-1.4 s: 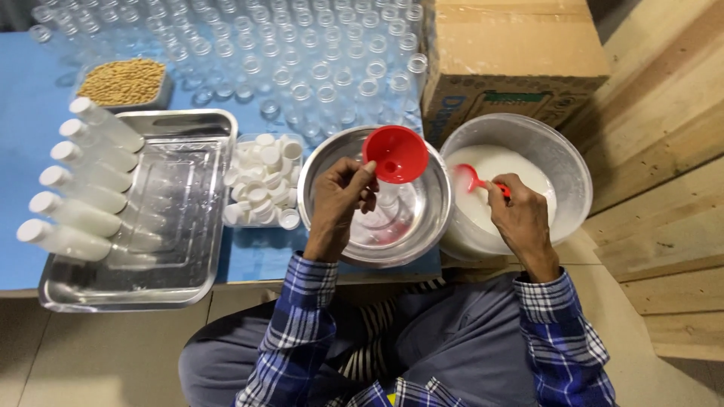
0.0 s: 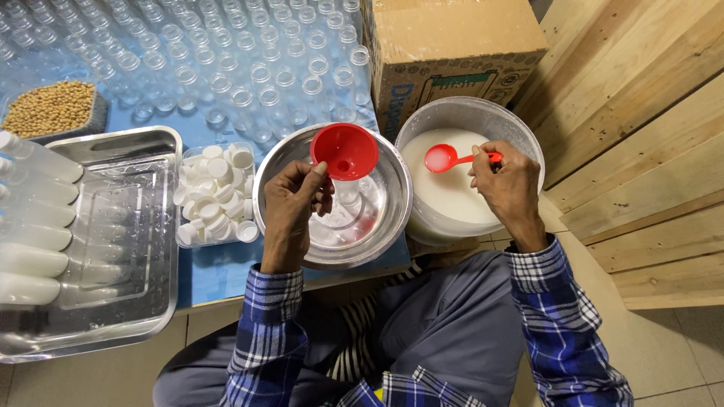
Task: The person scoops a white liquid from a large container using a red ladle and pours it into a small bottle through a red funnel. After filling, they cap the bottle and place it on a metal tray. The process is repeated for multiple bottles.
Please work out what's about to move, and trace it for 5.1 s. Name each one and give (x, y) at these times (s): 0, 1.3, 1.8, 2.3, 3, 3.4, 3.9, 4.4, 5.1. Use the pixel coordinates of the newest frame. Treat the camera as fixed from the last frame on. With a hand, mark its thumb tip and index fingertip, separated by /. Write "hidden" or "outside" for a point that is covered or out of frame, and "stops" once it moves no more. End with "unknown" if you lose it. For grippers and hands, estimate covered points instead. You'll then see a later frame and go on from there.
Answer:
red plastic ladle: (457, 159) (380, 133) (364, 155) (422, 124) (440, 163) (440, 164) (458, 148) (409, 114) (364, 144)
right hand: (478, 148)/(474, 156) (414, 125)/(411, 123) (401, 191)/(390, 174) (467, 151)/(463, 144) (455, 163)/(452, 164) (458, 161)/(454, 164) (491, 141)/(485, 145) (455, 94)/(449, 102) (398, 185)/(382, 176)

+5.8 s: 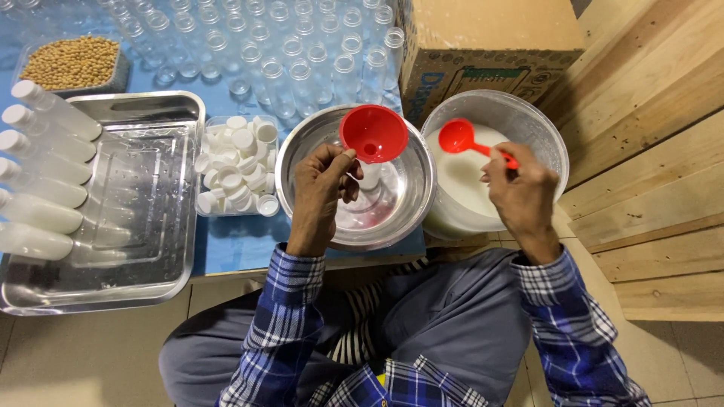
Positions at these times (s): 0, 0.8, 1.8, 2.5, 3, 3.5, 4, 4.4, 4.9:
red plastic ladle: (474, 145) (465, 160) (454, 103) (395, 134) (475, 128) (462, 157) (468, 156) (488, 121) (412, 118)
right hand: (496, 152)/(494, 148) (481, 158)/(478, 161) (510, 86)/(500, 94) (432, 178)/(417, 167) (503, 142)/(500, 137) (471, 157)/(474, 158) (491, 153)/(487, 157) (534, 108)/(526, 118) (433, 152)/(436, 138)

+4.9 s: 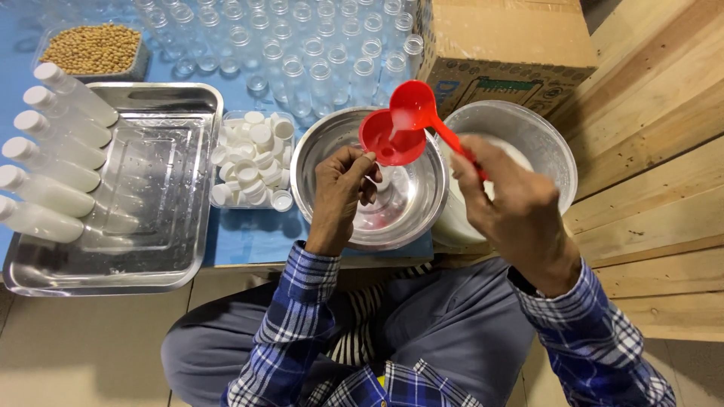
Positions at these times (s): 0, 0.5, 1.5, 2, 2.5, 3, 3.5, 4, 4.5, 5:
red plastic ladle: (437, 124) (421, 140) (472, 169) (495, 163) (507, 123) (418, 139) (418, 147) (482, 158) (475, 166) (475, 166)
right hand: (455, 159)/(459, 145) (457, 182)/(443, 167) (485, 170)/(486, 170) (518, 161)/(514, 165) (562, 114)/(547, 124) (445, 170)/(443, 156) (447, 182)/(440, 173) (504, 162)/(503, 161) (489, 168)/(491, 169) (491, 168)/(492, 169)

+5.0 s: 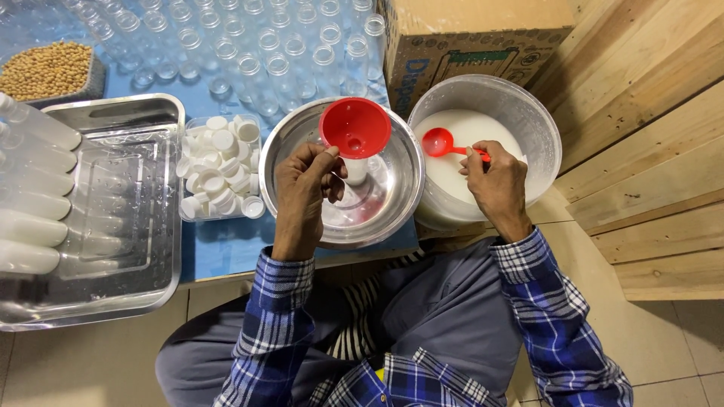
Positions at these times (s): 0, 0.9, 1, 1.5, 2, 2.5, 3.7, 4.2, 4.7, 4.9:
red plastic ladle: (454, 149) (410, 95) (392, 112) (379, 131) (450, 107) (459, 150) (473, 116) (385, 117) (376, 133) (427, 99)
right hand: (470, 150)/(471, 150) (458, 101)/(454, 93) (426, 133)/(426, 122) (410, 170)/(403, 155) (485, 130)/(487, 122) (470, 150)/(474, 150) (518, 101)/(510, 110) (416, 144)/(417, 129) (405, 174)/(396, 159) (465, 140)/(470, 125)

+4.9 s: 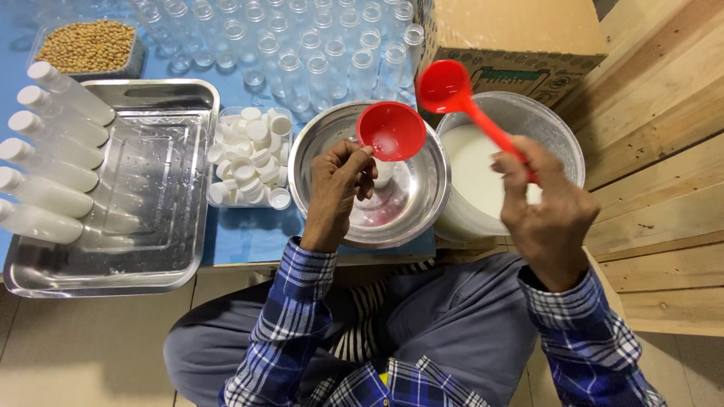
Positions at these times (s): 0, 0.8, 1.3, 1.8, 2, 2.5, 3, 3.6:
red plastic ladle: (472, 110) (478, 161) (485, 157) (497, 112) (461, 113) (430, 117) (485, 105) (481, 162)
right hand: (505, 153)/(512, 139) (488, 162)/(492, 161) (508, 157)/(506, 159) (557, 104)/(548, 110) (503, 116)/(501, 114) (450, 168)/(442, 154) (511, 155)/(522, 139) (491, 164)/(495, 163)

